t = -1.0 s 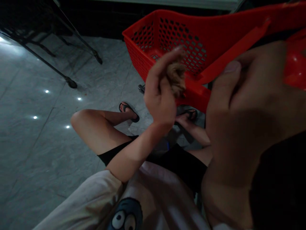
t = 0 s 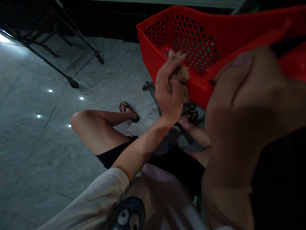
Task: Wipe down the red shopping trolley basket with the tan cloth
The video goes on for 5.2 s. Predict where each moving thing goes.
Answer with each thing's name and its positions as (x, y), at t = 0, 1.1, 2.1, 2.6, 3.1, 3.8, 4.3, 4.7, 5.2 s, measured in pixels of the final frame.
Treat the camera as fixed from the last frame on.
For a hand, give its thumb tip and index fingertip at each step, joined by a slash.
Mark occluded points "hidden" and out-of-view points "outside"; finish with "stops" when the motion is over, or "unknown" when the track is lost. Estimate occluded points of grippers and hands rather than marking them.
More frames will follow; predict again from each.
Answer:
red shopping trolley: (206, 57) (202, 55) (205, 50) (205, 53) (213, 50) (208, 59) (192, 61) (177, 54) (170, 54)
tan cloth: (182, 78) (166, 64) (182, 42) (168, 38) hidden hidden hidden hidden hidden
left hand: (167, 71)/(177, 61) (164, 56)/(159, 43) (184, 36)/(193, 21) (167, 42)/(175, 37) (191, 60)/(202, 62) (159, 46)/(164, 46) (169, 63)/(175, 66) (190, 69)/(197, 70) (123, 62)/(129, 65)
right hand: (224, 72)/(220, 79) (222, 70)/(224, 87) (231, 72)/(235, 92) (249, 83)/(263, 107) (261, 72)/(254, 90) (286, 66)/(290, 90) (283, 56)/(281, 84) (268, 43)/(284, 59) (255, 42)/(268, 54)

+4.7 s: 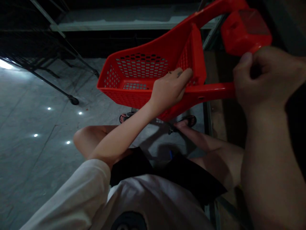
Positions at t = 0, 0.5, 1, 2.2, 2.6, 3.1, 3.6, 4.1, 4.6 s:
red shopping trolley: (167, 73) (161, 73) (158, 72) (162, 74) (162, 72) (160, 73) (159, 73) (162, 72) (179, 61)
tan cloth: hidden hidden hidden (195, 80) (195, 71) (218, 67) (246, 62) (240, 63) (181, 74)
left hand: (180, 84)/(186, 84) (121, 81)/(127, 83) (165, 82)/(172, 81) (154, 79)/(154, 71) (135, 88)/(126, 91) (139, 89)/(128, 91) (138, 88)/(128, 90) (148, 89)/(136, 92) (169, 84)/(155, 89)
right hand: (236, 63)/(250, 75) (227, 61)/(239, 71) (229, 59)/(241, 70) (194, 86)/(195, 71) (192, 78)/(192, 61) unknown

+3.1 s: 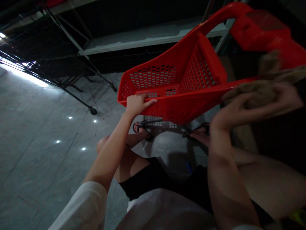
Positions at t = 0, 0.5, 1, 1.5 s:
red shopping trolley: (177, 83) (175, 83) (179, 82) (197, 71)
tan cloth: (248, 75) (285, 68) (273, 68) (201, 82)
left hand: (156, 99)/(145, 101) (156, 98)/(144, 100) (166, 98)/(153, 102) (188, 93)/(172, 98)

